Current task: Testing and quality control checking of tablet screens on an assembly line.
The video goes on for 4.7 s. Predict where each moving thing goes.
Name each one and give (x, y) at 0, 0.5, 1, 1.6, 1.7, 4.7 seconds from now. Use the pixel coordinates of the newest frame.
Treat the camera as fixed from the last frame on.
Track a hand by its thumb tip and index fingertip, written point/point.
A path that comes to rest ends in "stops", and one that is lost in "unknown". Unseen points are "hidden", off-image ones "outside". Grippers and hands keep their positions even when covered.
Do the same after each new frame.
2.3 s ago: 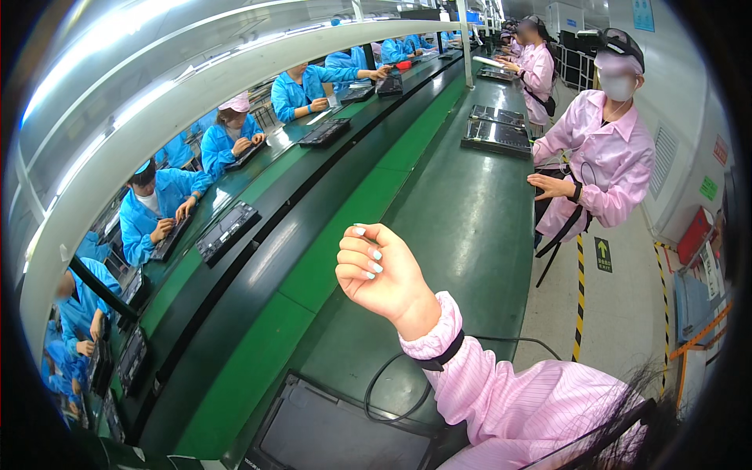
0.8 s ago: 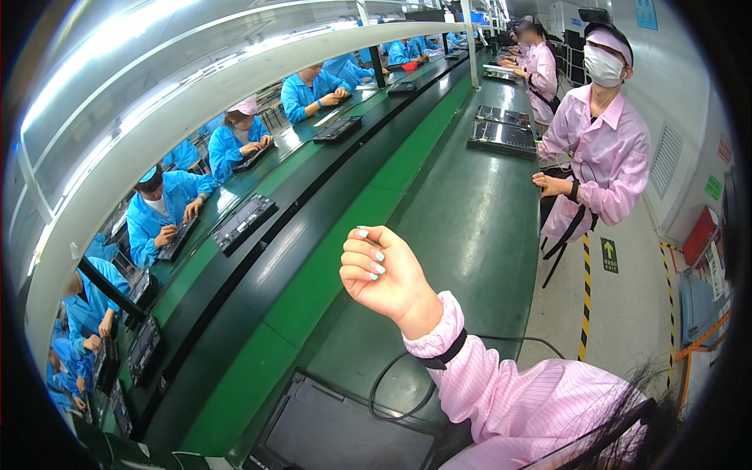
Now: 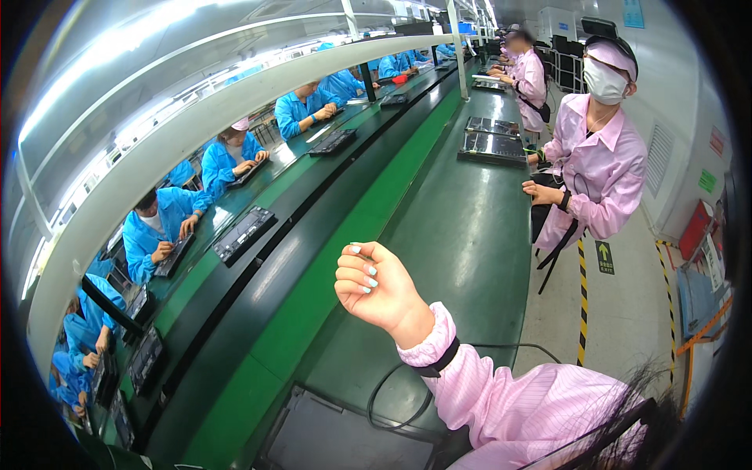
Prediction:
right hand: (354, 245)/(363, 253) (340, 261)/(350, 269) (346, 276)/(359, 286) (375, 251)/(388, 257) (374, 251)/(385, 257) (365, 261)/(375, 265)

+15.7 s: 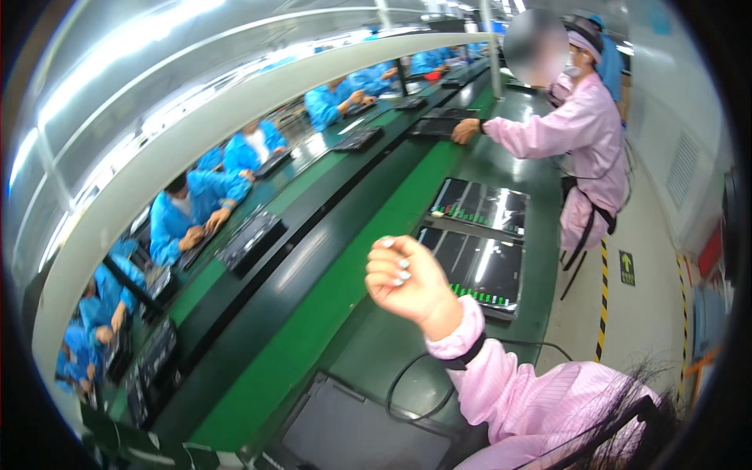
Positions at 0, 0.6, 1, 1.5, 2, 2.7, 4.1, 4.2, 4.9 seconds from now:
black tablet with green test bars on screen: (472, 270) (472, 270) (472, 270) (472, 270) (457, 267) (434, 352) (356, 434) (359, 436) (353, 447)
right hand: (389, 240)/(398, 248) (594, 261)/(599, 275) (529, 244)/(528, 249) (468, 237)/(471, 234) (471, 221)/(475, 228) (478, 291)/(471, 302) (482, 341)/(431, 349) (483, 346)/(433, 354) (440, 380)/(400, 404)

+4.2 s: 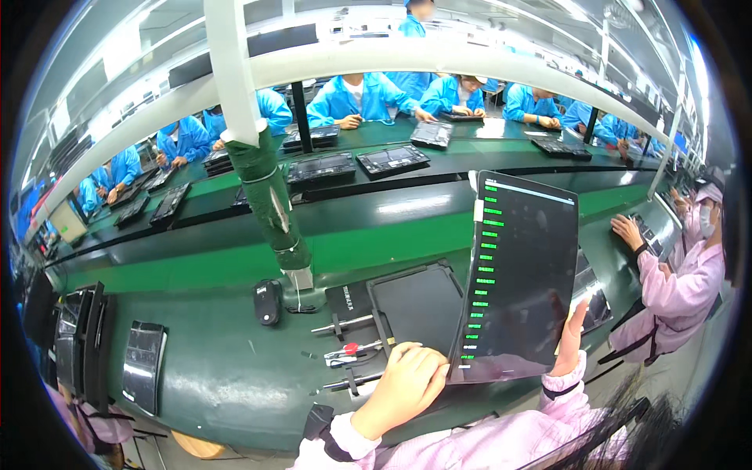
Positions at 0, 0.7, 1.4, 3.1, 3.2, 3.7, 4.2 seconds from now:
black tablet with green test bars on screen: (517, 280) (477, 306) (443, 325) (428, 333) stops
left hand: (443, 369)/(445, 361) (471, 375)/(468, 365) (310, 340)/(324, 322) (343, 338)/(328, 306) (342, 340)/(327, 307) (305, 346)/(304, 318) (307, 347)/(311, 322)
right hand: (581, 297)/(548, 287) (544, 305)/(507, 309) (502, 311)/(490, 317) (471, 329)/(492, 324) (469, 327)/(490, 324) (474, 307)/(484, 313) (471, 392)/(465, 353)

